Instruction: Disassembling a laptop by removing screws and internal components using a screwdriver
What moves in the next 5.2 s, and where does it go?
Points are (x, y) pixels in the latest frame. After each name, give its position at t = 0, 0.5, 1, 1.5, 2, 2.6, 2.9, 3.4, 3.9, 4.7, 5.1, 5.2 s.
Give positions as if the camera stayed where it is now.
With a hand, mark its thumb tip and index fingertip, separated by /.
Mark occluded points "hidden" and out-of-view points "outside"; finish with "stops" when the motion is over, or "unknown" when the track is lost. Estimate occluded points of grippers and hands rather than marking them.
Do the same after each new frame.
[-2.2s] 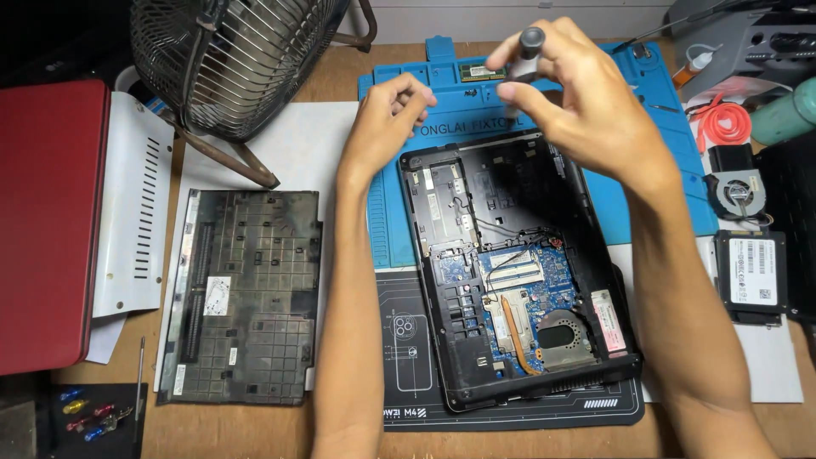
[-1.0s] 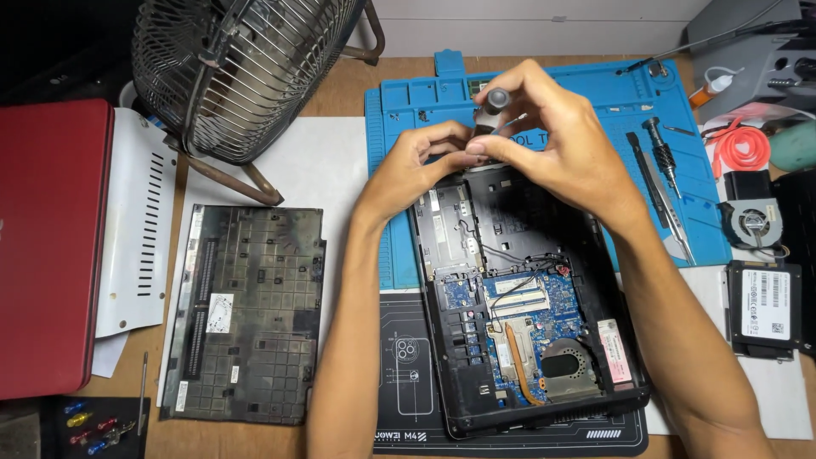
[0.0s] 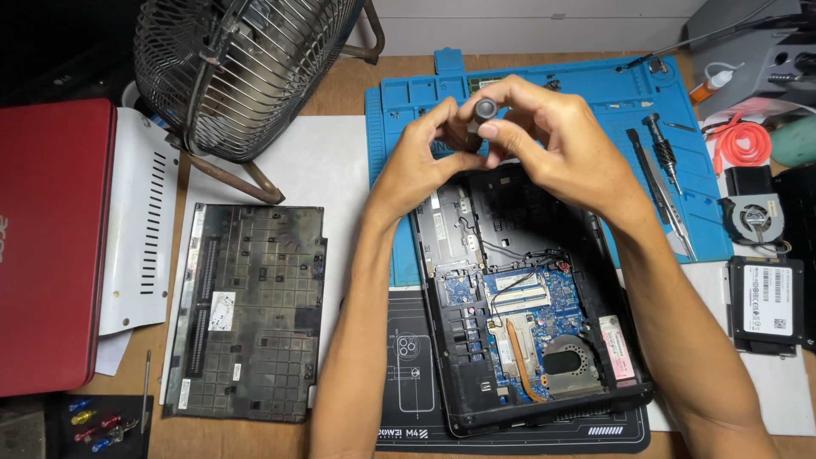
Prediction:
left hand: (489, 158)/(465, 144) (481, 157)/(494, 132) (481, 151)/(485, 141) (484, 155)/(490, 142) (495, 155)/(465, 147) (498, 162)/(475, 148) (486, 160)/(490, 152) (494, 160)/(475, 147) (480, 155)/(484, 157) (483, 159)/(488, 148) (480, 158)/(489, 154) (483, 158)/(489, 156)
right hand: (480, 128)/(470, 115) (476, 135)/(475, 113) (536, 185)/(501, 147) (545, 282)/(505, 206) (469, 144)/(491, 112) (474, 147)/(482, 122) (477, 144)/(489, 117) (479, 138)/(489, 118) (482, 141)/(488, 99) (479, 141)/(486, 116) stops

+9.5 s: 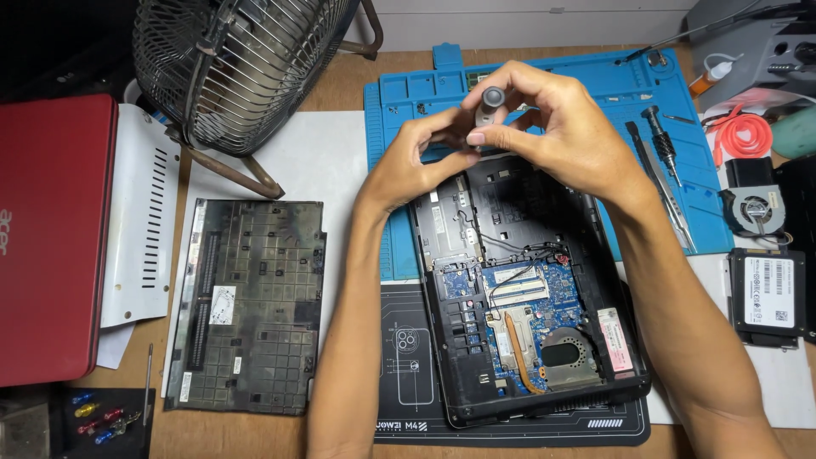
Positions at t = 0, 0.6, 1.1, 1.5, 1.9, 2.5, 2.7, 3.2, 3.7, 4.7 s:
left hand: (481, 155)/(490, 130) (490, 156)/(475, 138) (480, 149)/(476, 147) (481, 156)/(485, 137) (488, 150)/(469, 143) (485, 150)/(470, 142) (486, 155)/(478, 137) (486, 154)/(474, 145) (481, 150)/(472, 146) (480, 152)/(480, 146)

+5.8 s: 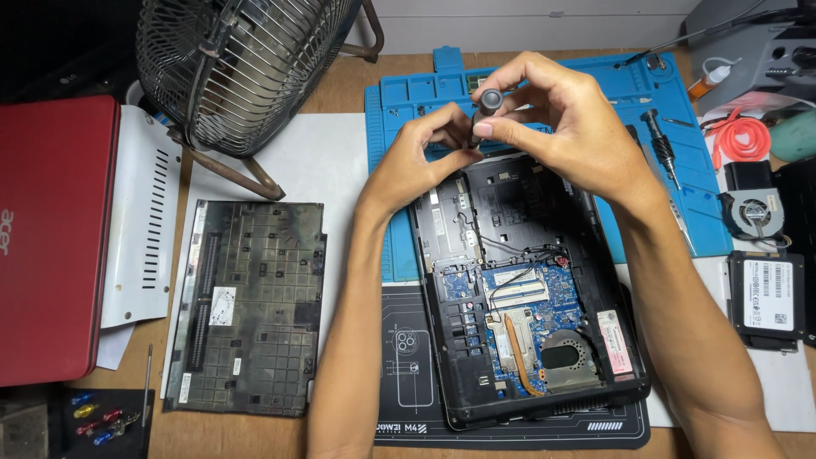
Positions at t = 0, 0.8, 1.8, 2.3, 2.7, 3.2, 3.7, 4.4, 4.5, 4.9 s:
black and silver precision screwdriver: (482, 117) (483, 117) (480, 113) (482, 113) (482, 114) (491, 103) (500, 98) (545, 70) (567, 60) (610, 40)
left hand: (485, 157)/(471, 146) (480, 154)/(482, 142) (484, 152)/(474, 145) (482, 149)/(480, 144) (478, 158)/(475, 139) (462, 160)/(469, 152) (469, 157)/(477, 157) (477, 148)/(486, 140) (477, 146)/(486, 140) (470, 107)/(484, 119)
right hand: (480, 128)/(485, 99) (479, 127)/(482, 101) (475, 127)/(478, 104) (477, 126)/(476, 103) (475, 127)/(475, 105) (495, 106)/(503, 79) (508, 96)/(517, 65) (547, 68)/(556, 37) (572, 53)/(582, 18) (627, 25)/outside

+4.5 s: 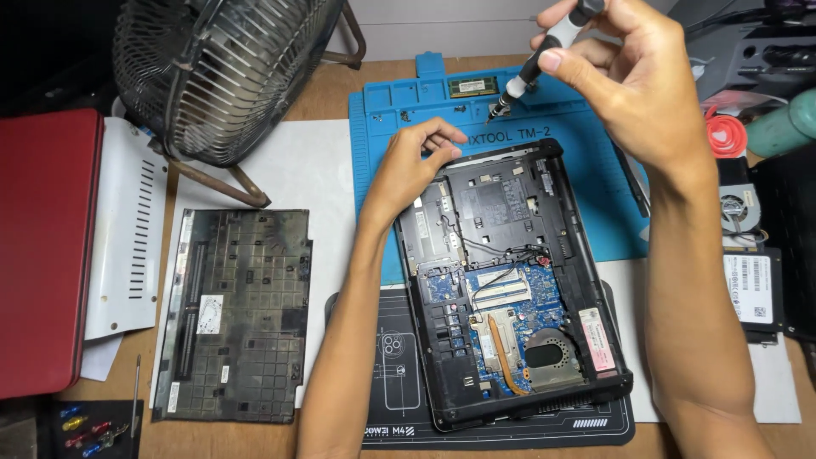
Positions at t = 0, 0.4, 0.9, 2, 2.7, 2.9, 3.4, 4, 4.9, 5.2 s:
black and silver precision screwdriver: (537, 62) (578, 43) (532, 68) (442, 116) (440, 115) (427, 126) (413, 134) (600, 75) (590, 93) (598, 87)
left hand: (460, 148)/(467, 142) (454, 110)/(468, 121) (435, 118)/(445, 117) (415, 150)/(415, 151) (389, 148)/(410, 144) (389, 149)/(409, 143) (376, 137)/(392, 135) (419, 156)/(434, 157) stops
right hand: (541, 56)/(550, 22) (594, 28)/outside (532, 63)/(544, 34) (439, 123)/(443, 99) (438, 120)/(446, 97) (426, 132)/(435, 109) (416, 138)/(415, 113) (605, 64)/(615, 39) (588, 101)/(605, 77) (599, 91)/(610, 65)

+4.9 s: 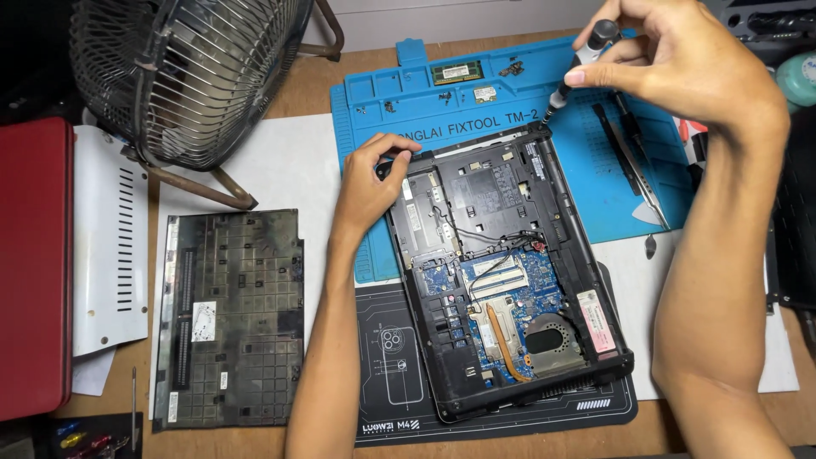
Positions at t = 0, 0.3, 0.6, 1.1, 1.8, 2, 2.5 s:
right hand: (574, 81)/(589, 54) (585, 70)/(594, 42) (581, 74)/(598, 48) (581, 90)/(585, 59) (586, 70)/(589, 43) (581, 72)/(588, 46) (574, 77)/(608, 57)

